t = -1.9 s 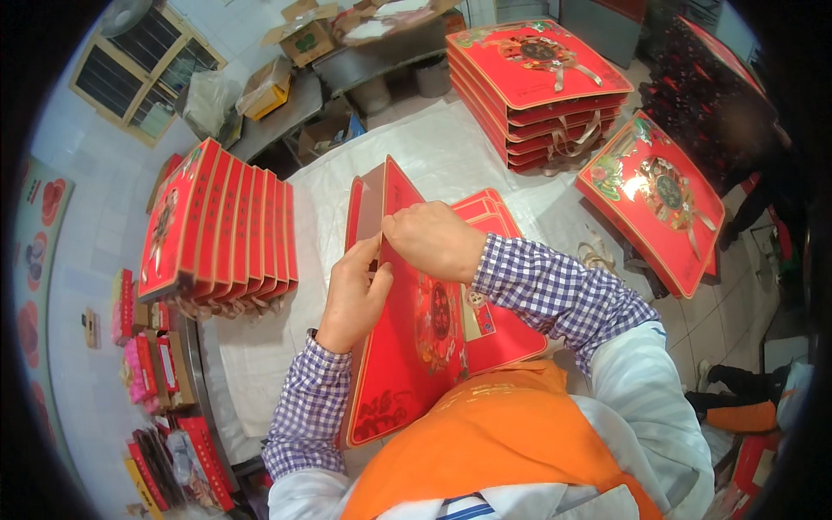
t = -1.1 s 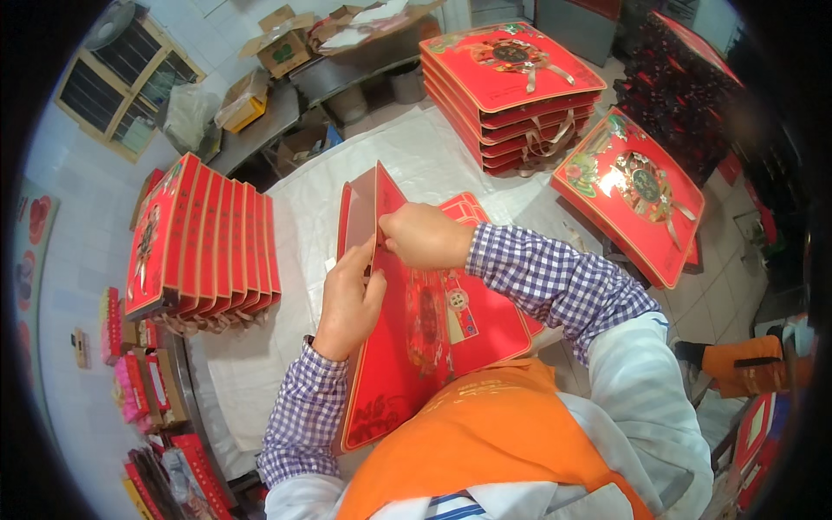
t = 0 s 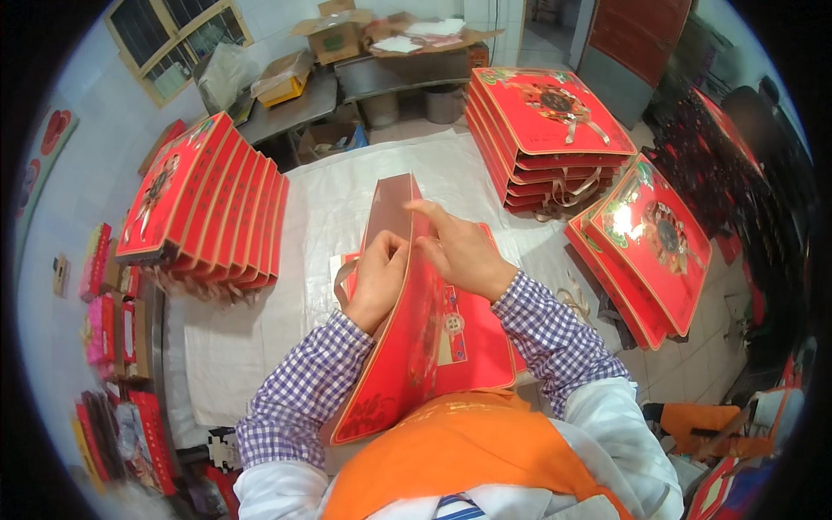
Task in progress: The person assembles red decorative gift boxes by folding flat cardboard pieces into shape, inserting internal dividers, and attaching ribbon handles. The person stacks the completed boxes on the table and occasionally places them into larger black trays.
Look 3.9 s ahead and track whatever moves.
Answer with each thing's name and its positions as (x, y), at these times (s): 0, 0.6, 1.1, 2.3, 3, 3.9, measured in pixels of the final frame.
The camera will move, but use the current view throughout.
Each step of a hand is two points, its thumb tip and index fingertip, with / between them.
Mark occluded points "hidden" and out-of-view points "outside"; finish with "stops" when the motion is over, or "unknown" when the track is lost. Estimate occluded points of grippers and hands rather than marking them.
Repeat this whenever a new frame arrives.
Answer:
red gift bag with cream label: (403, 312) (400, 314) (405, 308) (383, 308) (369, 312) (347, 312)
gold ribbon handle: (342, 277) (342, 274) (350, 273) (506, 260) (412, 295) (377, 291)
left hand: (406, 244)/(407, 251) (396, 235)/(403, 242) (415, 246)/(418, 243) (335, 311)/(324, 313) (330, 332)/(337, 316) (312, 364)/(317, 335)
right hand: (422, 243)/(418, 228) (426, 240)/(409, 212) (434, 243)/(432, 228) (635, 319)/(638, 305) (402, 332)/(395, 322) (334, 342)/(342, 341)

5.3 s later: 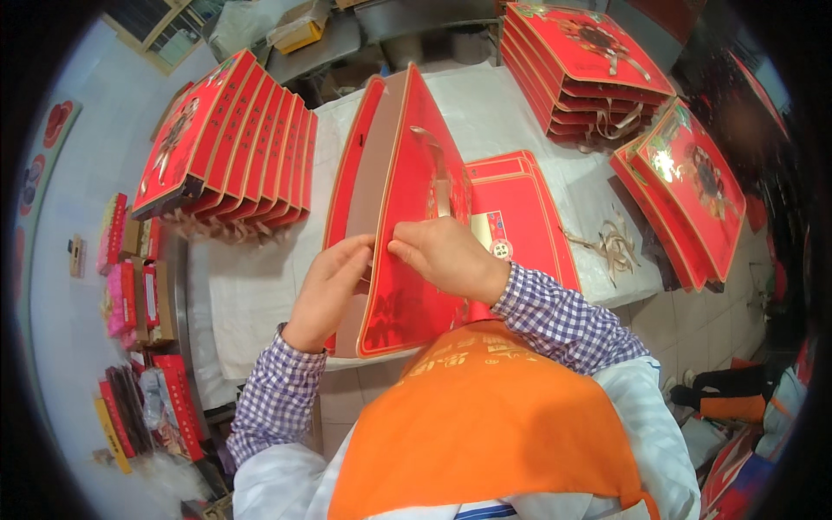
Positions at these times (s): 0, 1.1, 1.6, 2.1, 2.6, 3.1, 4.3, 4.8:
red gift bag with cream label: (410, 208) (444, 200) (431, 198) (410, 170) (423, 218) stops
gold ribbon handle: (441, 185) (500, 156) (477, 216) hidden hidden hidden hidden hidden
red gift bag with ornate medallion: (695, 179) (695, 179) (695, 179) (695, 179) (695, 179) (697, 179) (648, 285) (273, 394)
red gift bag with ornate medallion: (659, 218) (659, 218) (659, 218) (659, 218) (660, 220) (658, 243) (613, 396) (376, 445)
left hand: (373, 252)/(387, 244) (427, 252)/(434, 250) (403, 310)/(410, 290) (403, 292)/(413, 276) (533, 310)/(533, 287) (617, 143)/(605, 139) (550, 319)/(540, 286) (301, 444)/(303, 422)
right hand: (393, 247)/(407, 249) (476, 230)/(453, 207) (472, 240)/(465, 197) (468, 207)/(460, 173) (683, 276)/(696, 273) (720, 274)/(707, 277) (688, 394)/(686, 380) (467, 343)/(460, 327)

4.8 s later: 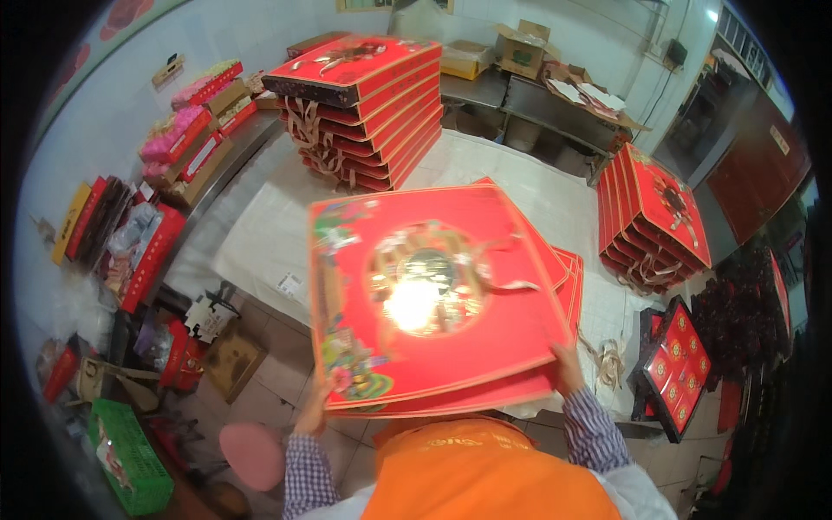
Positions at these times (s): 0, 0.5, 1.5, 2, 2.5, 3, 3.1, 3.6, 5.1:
red gift bag with cream label: (539, 247) (482, 259) (504, 254) (504, 254) (520, 269) (580, 281) (580, 280) (598, 288) (608, 289)
red gift bag with ornate medallion: (432, 289) (310, 253) (471, 298) stops
red gift bag with ornate medallion: (462, 396) (350, 310) (640, 322) stops
black floral tray of small red boxes: (679, 369) (679, 369) (666, 372) (673, 352) (644, 371) (667, 364) (668, 363) (680, 367) (685, 344)
left hand: (334, 376)/(334, 360) (257, 331)/(246, 337) (615, 369)/(609, 352) (603, 347)/(605, 331) (528, 325)/(536, 291) (582, 319)/(582, 306) (581, 321)/(581, 309) (598, 332)/(596, 326) (605, 339)/(609, 325)
right hand: (553, 348)/(545, 338) (477, 304)/(488, 283) (663, 448)/(662, 457) (643, 446)/(631, 447) (637, 446)/(629, 446) (635, 437)/(629, 437) (636, 436)/(630, 437) (638, 433)/(631, 434) (657, 355)/(657, 343)

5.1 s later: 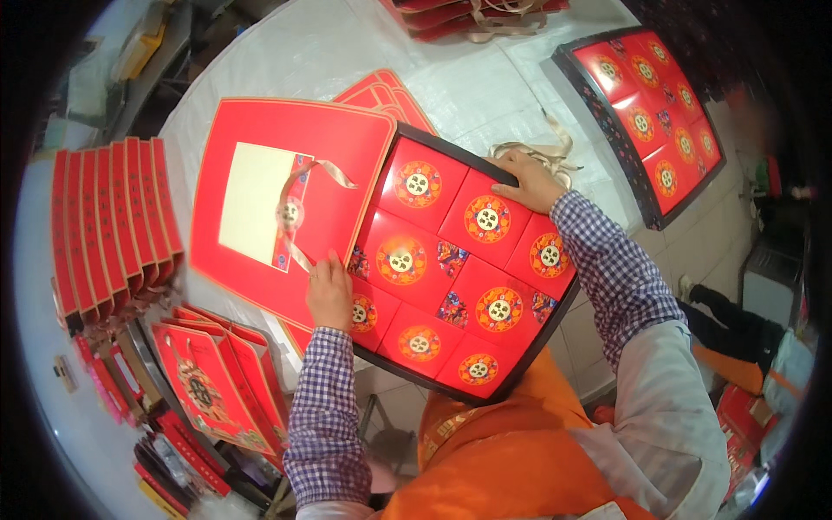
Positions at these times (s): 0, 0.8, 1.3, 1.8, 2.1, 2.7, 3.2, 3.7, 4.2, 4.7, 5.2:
red gift bag with cream label: (286, 208) (327, 192) (332, 191) (344, 232) (410, 265) (379, 317) (380, 375) (380, 320) (415, 329) (384, 4) outside
black floral tray of small red boxes: (449, 266) (463, 278) (465, 292) (475, 310) (544, 325) (463, 376) (410, 427) (395, 357) hidden hidden hidden
left hand: (341, 274)/(332, 252) (346, 303)/(326, 290) (291, 294)/(302, 287) (336, 341)/(350, 328) (401, 370)/(406, 356) (297, 419)/(327, 400) (230, 468)/(295, 440) (241, 420)/(279, 394) (315, 465)/(326, 437) (139, 323)/(162, 254) outside
right hand: (495, 190)/(488, 160) (461, 143)/(456, 126) (429, 114)/(441, 104) (439, 106)/(444, 121) (539, 165)/(535, 164) (572, 160)/(567, 169) (637, 121)/(567, 117) (555, 82)/(523, 126) (582, 236)/(529, 202) outside unknown

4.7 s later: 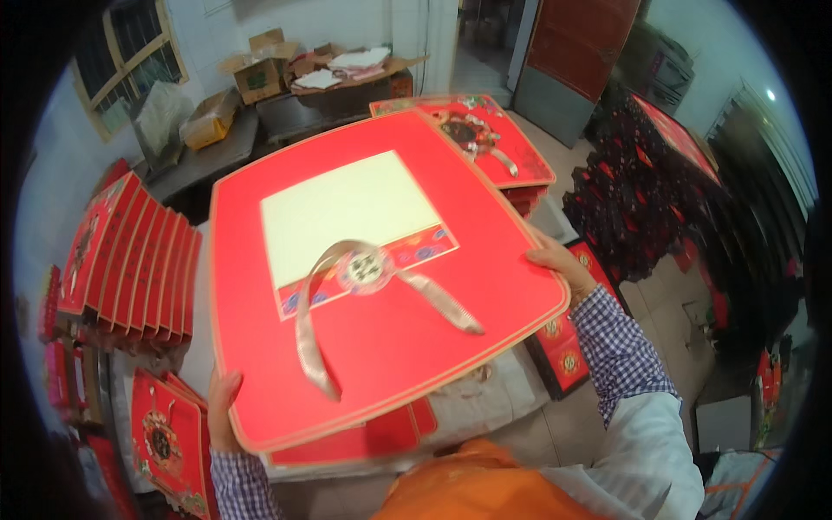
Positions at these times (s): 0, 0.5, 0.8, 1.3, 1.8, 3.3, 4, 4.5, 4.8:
red gift bag with cream label: (377, 266) (463, 137) (463, 147) (467, 152) (429, 134) stops
red gift bag with ornate medallion: (169, 442) (169, 442) (169, 442) (169, 442) (169, 442) (160, 429) (155, 447) (127, 472) (128, 384)
left hand: (233, 365)/(247, 344) (368, 156)/(370, 161) (384, 148)/(382, 155) (338, 198)/(338, 199) (351, 444)/(336, 423) (190, 383)/(174, 371) (170, 427)/(171, 429) unknown
right hand: (525, 250)/(507, 220) (560, 140)/(547, 135) (549, 139)/(538, 139) (584, 163)/(576, 161) (474, 400)/(473, 402) (416, 464)/(419, 460) (406, 448)/(407, 445) (311, 503)/(307, 491) (291, 495)/(290, 476)

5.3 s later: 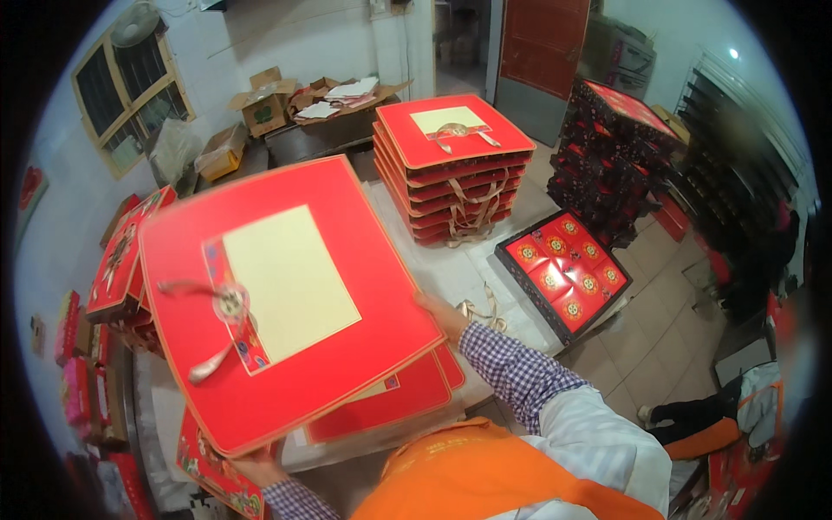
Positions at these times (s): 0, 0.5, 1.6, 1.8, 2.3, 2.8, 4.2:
red gift bag with cream label: (452, 131) (452, 131) (444, 126) (441, 126) (457, 146) (464, 176) (370, 240)
red gift bag with ornate medallion: (279, 296) (330, 345) (348, 378) stops
black floral tray of small red boxes: hidden hidden (447, 161) (459, 142) (483, 171) hidden hidden
left hand: (218, 440)/(219, 428) (309, 446)/(313, 437) (444, 319)/(450, 328) (450, 240)/(461, 240) (443, 155)/(456, 150) (446, 179)/(459, 177) (299, 331)/(324, 319)
right hand: (411, 294)/(397, 295) (406, 295)/(406, 286) (472, 132)/(459, 123) (479, 111)/(464, 104) (506, 124)/(481, 113) (522, 233)/(510, 202) (576, 250)/(551, 230)

